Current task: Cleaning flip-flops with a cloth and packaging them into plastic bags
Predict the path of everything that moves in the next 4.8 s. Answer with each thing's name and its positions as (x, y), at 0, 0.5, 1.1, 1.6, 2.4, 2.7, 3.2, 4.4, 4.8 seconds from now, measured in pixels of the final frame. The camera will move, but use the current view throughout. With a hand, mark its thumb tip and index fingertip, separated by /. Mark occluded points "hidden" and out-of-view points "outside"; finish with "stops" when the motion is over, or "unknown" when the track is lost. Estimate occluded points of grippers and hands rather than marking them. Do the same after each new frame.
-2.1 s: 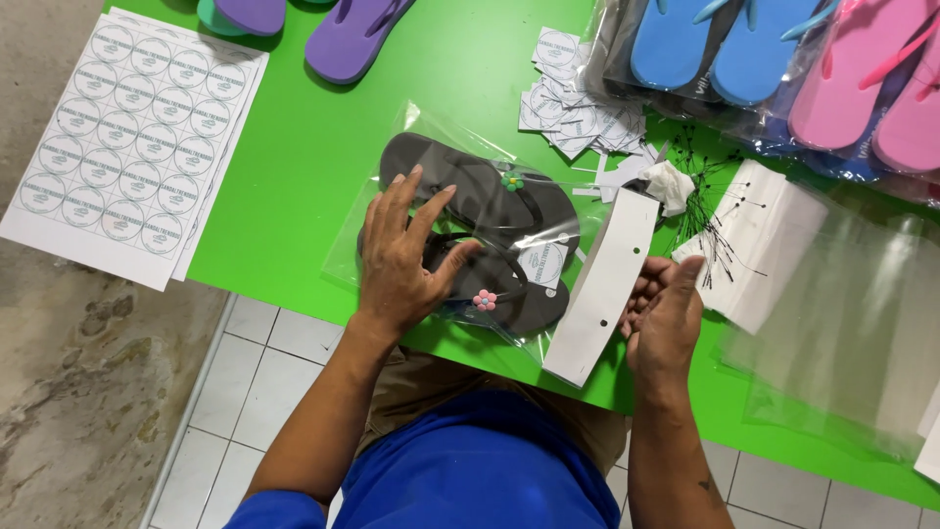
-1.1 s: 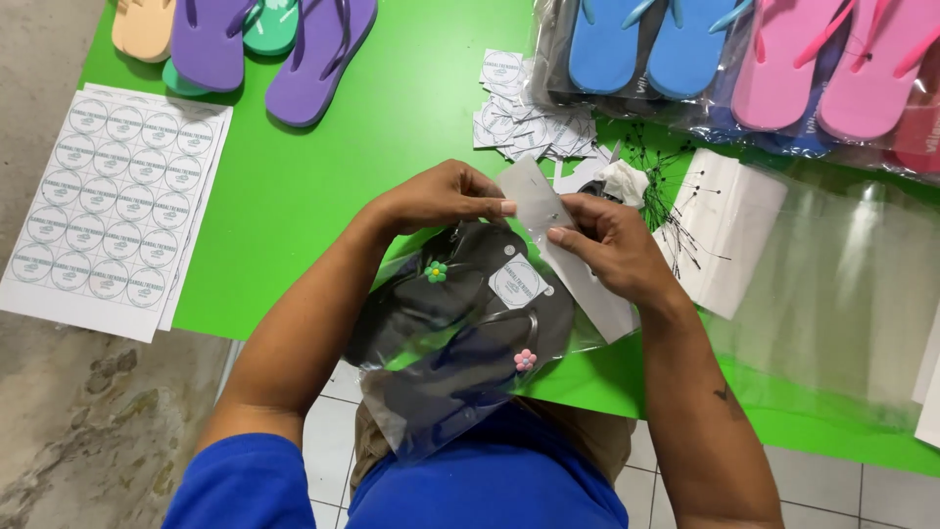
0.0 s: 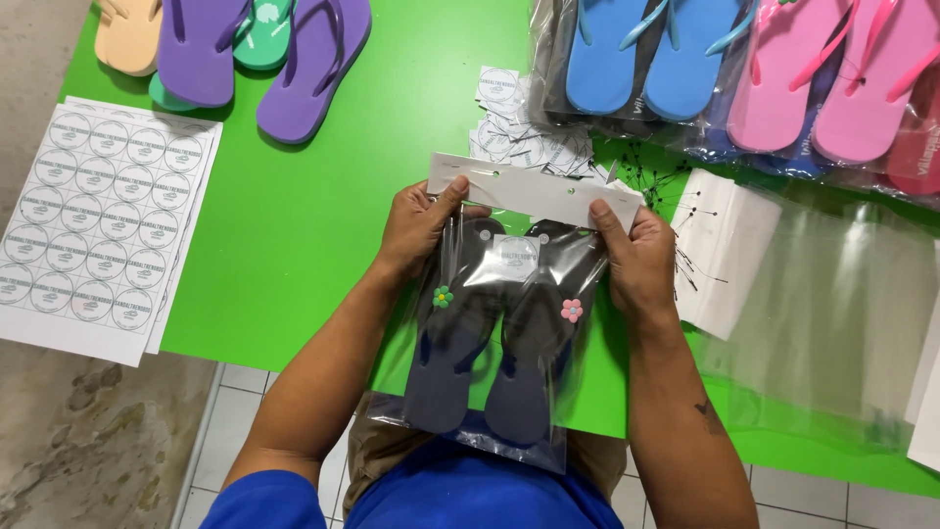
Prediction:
black flip-flops in clear plastic bag: (499, 309) (509, 310) (512, 313) (510, 315) (538, 260) (549, 248) (539, 254) outside outside
purple flip-flop: (314, 62) (314, 62) (315, 46) (278, 10) (263, 39) stops
left hand: (468, 176)/(469, 195) (448, 167)/(460, 197) (347, 106)/(266, 74) (302, 79)/(222, 46) (425, 236)/(435, 217) (415, 302)/(431, 280) (480, 328)/(474, 310) (419, 56)/(403, 62) (423, 43)/(409, 56)
right hand: (591, 193)/(594, 219) (597, 203)/(595, 229) (599, 208)/(595, 236) (597, 209)/(600, 241) (657, 197)/(647, 224) (675, 197)/(662, 231) (681, 196)/(665, 247) (622, 217)/(597, 208) (603, 220)/(581, 211)

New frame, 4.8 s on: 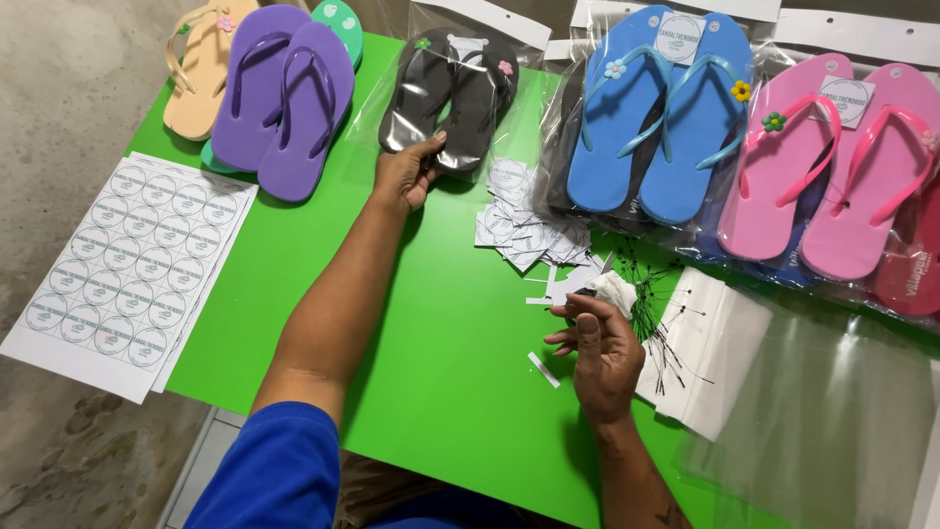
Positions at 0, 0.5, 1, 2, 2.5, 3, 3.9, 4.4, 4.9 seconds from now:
black flip-flops in clear plastic bag: (452, 94) (432, 110) stops
purple flip-flop: (251, 88) (251, 88) (251, 88) (251, 88) (251, 88) (251, 88) (252, 113) (202, 108) (514, 267)
crumpled white cloth: (614, 291) (614, 291) (614, 291) (614, 291) (614, 291) (613, 295) (568, 313) (569, 312) (560, 346)
left hand: (444, 133)/(431, 141) (404, 198)/(386, 178) (454, 211)/(416, 173) (451, 214)/(414, 181) (449, 213)/(413, 179) (441, 211)/(406, 170) (259, 145)/(189, 115) (203, 126)/(188, 128) (498, 362)/(472, 349)
right hand: (589, 314)/(571, 301) (552, 327)/(541, 317) (478, 357)/(477, 356) (482, 354)/(487, 362) (597, 301)/(633, 276) (611, 296)/(622, 288) (559, 309)/(567, 299) (574, 311)/(572, 300) (527, 340)/(536, 327)

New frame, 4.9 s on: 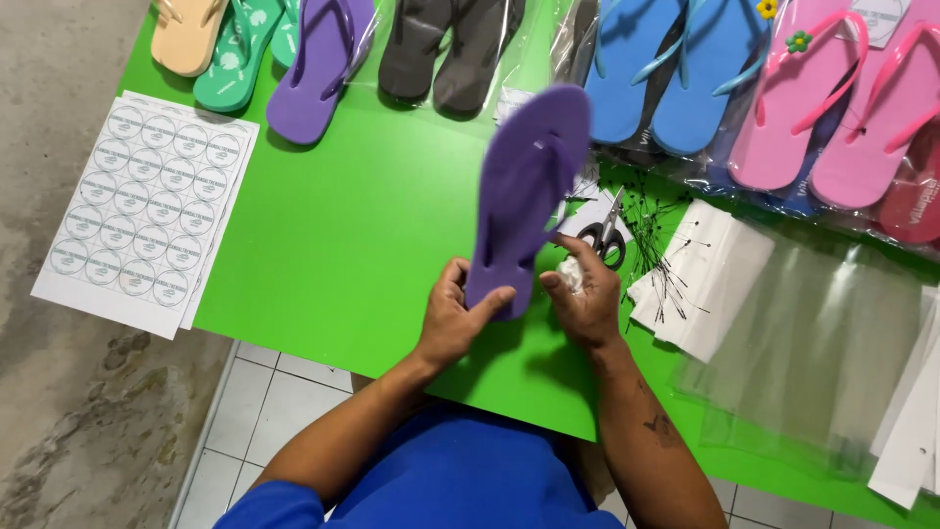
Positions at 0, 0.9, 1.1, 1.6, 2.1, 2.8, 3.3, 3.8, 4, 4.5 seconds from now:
purple flip-flop: (526, 198) (521, 228) (516, 234) (524, 235) (520, 216) (524, 231) (525, 236) (524, 235) (524, 231) (530, 218)
crumpled white cloth: (571, 273) (567, 234) (567, 234) (578, 239) (611, 167) (531, 165) (525, 166) (514, 176) (542, 153) (617, 128)
left hand: (511, 290)/(486, 279) (514, 183)/(522, 180) (524, 186)/(524, 187) (533, 198)/(530, 197) (543, 194)/(542, 183) (551, 229)/(549, 196) (547, 231)/(545, 199) (545, 230)/(543, 199) (551, 229)/(550, 202) (555, 213)/(552, 197)
right hand: (540, 269)/(548, 256) (537, 210)/(563, 219) (541, 210)/(551, 223) (553, 217)/(555, 228) (603, 163)/(621, 143) (532, 170)/(541, 153) (513, 179)/(533, 162) (522, 183)/(518, 174) (542, 163)/(545, 154) (611, 138)/(618, 135)

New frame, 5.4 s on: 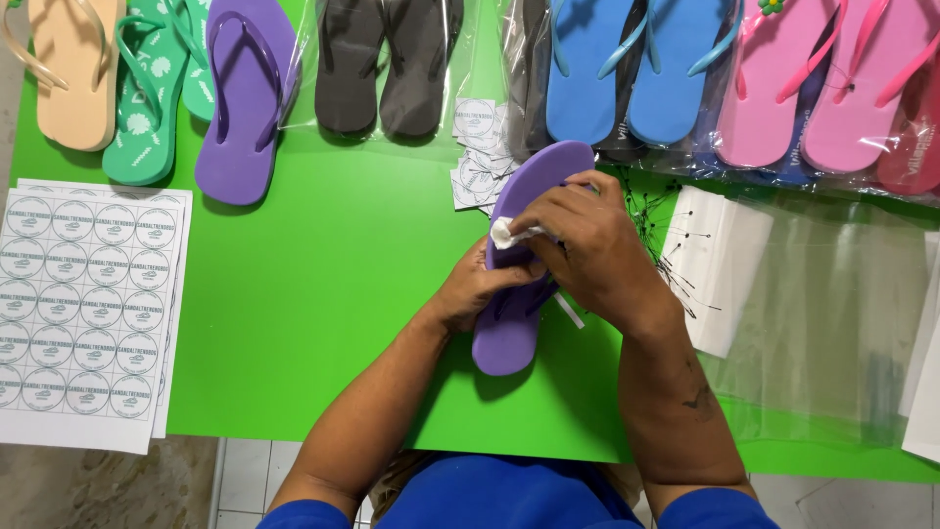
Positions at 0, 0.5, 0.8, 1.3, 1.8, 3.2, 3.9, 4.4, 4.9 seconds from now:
purple flip-flop: (523, 262) (534, 268) (532, 258) (514, 249) (498, 240) (490, 237) (458, 212) (449, 214) (441, 212)
crumpled white cloth: (505, 232) (573, 172) (634, 146) (555, 194) (515, 197) (494, 251) (503, 269) (461, 325) (516, 274)
left hand: (542, 275)/(540, 241) (559, 288)/(556, 258) (548, 264)/(543, 246) (544, 266)/(538, 224) (453, 198)/(521, 200) (446, 213)/(506, 197) (412, 203)/(464, 176) (406, 206)/(459, 179) (398, 209)/(478, 194)
right hand: (522, 231)/(516, 228) (573, 184)/(581, 180) (628, 161)/(637, 155) (542, 217)/(549, 199) (515, 210)/(526, 203) (496, 260)/(499, 246) (503, 285)/(503, 266) (474, 334)/(466, 320) (519, 290)/(523, 278)

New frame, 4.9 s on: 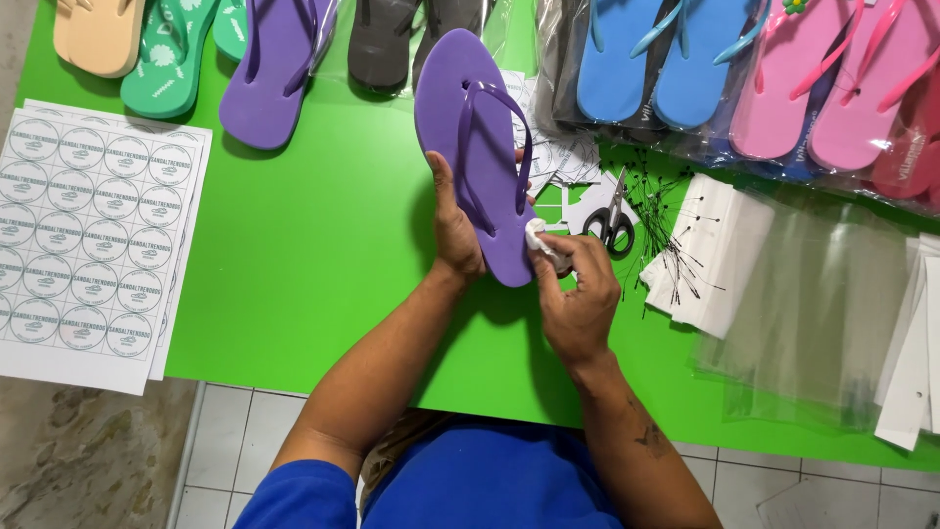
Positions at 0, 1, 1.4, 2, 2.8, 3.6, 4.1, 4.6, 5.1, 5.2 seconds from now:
purple flip-flop: (276, 65) (276, 65) (276, 65) (276, 65) (276, 65) (281, 27) (285, 18) (604, 163) (557, 200) (553, 203)
purple flip-flop: (479, 159) (492, 170) (504, 180) (531, 211) (478, 232) (389, 225) stops
crumpled white cloth: (538, 235) (546, 230) (569, 227) (576, 230) (550, 238) (535, 244) (530, 244) (622, 221) (586, 231) (588, 231)
left hand: (433, 156)/(512, 150) (445, 156)/(524, 158) (475, 158)/(530, 166) (528, 174)/(521, 160) (480, 175)/(470, 122) (279, 114)/(192, 66) (278, 98)/(261, 101) (579, 264)/(562, 235) (546, 166)/(548, 150) (540, 169)/(543, 163)
right hand: (540, 250)/(544, 239) (552, 245)/(553, 234) (569, 238)/(573, 231) (572, 239)/(579, 232) (549, 250)/(554, 240) (539, 258)/(541, 244) (537, 256)/(538, 244) (616, 232)/(618, 226) (583, 239)/(585, 238) (584, 238)/(587, 237)

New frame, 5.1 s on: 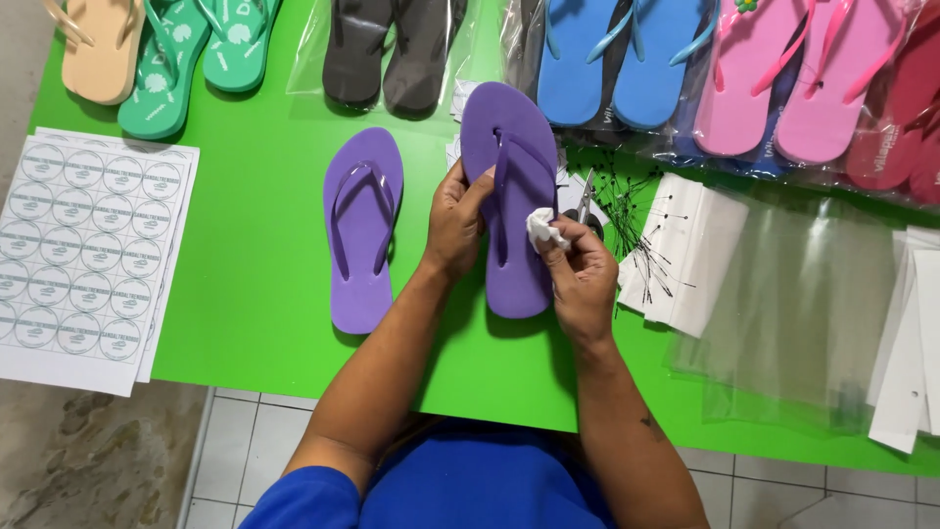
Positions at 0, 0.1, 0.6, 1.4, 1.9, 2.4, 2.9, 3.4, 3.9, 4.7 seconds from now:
purple flip-flop: (513, 198) (507, 201) (510, 234) (507, 243) (506, 244) (502, 239) (506, 238) (522, 265) (531, 280) (498, 233)
crumpled white cloth: (543, 228) (545, 228) (551, 228) (519, 244) (559, 209) (540, 179) (528, 201) (579, 177) (588, 170) (512, 212)
left hand: (499, 166)/(501, 151) (495, 169)/(498, 164) (513, 189)/(516, 190) (523, 196)/(511, 189) (509, 213)/(512, 195) (505, 214)/(509, 192) (508, 212)/(511, 189) (529, 237)/(539, 208) (541, 249)/(555, 215) (489, 174)/(501, 163)
right hand: (540, 236)/(543, 235) (541, 235)/(545, 233) (547, 237)/(554, 234) (521, 251)/(525, 245) (555, 221)/(562, 212) (537, 185)/(547, 184) (530, 210)/(535, 205) (572, 184)/(583, 183) (580, 176)/(592, 178) (518, 222)/(518, 214)

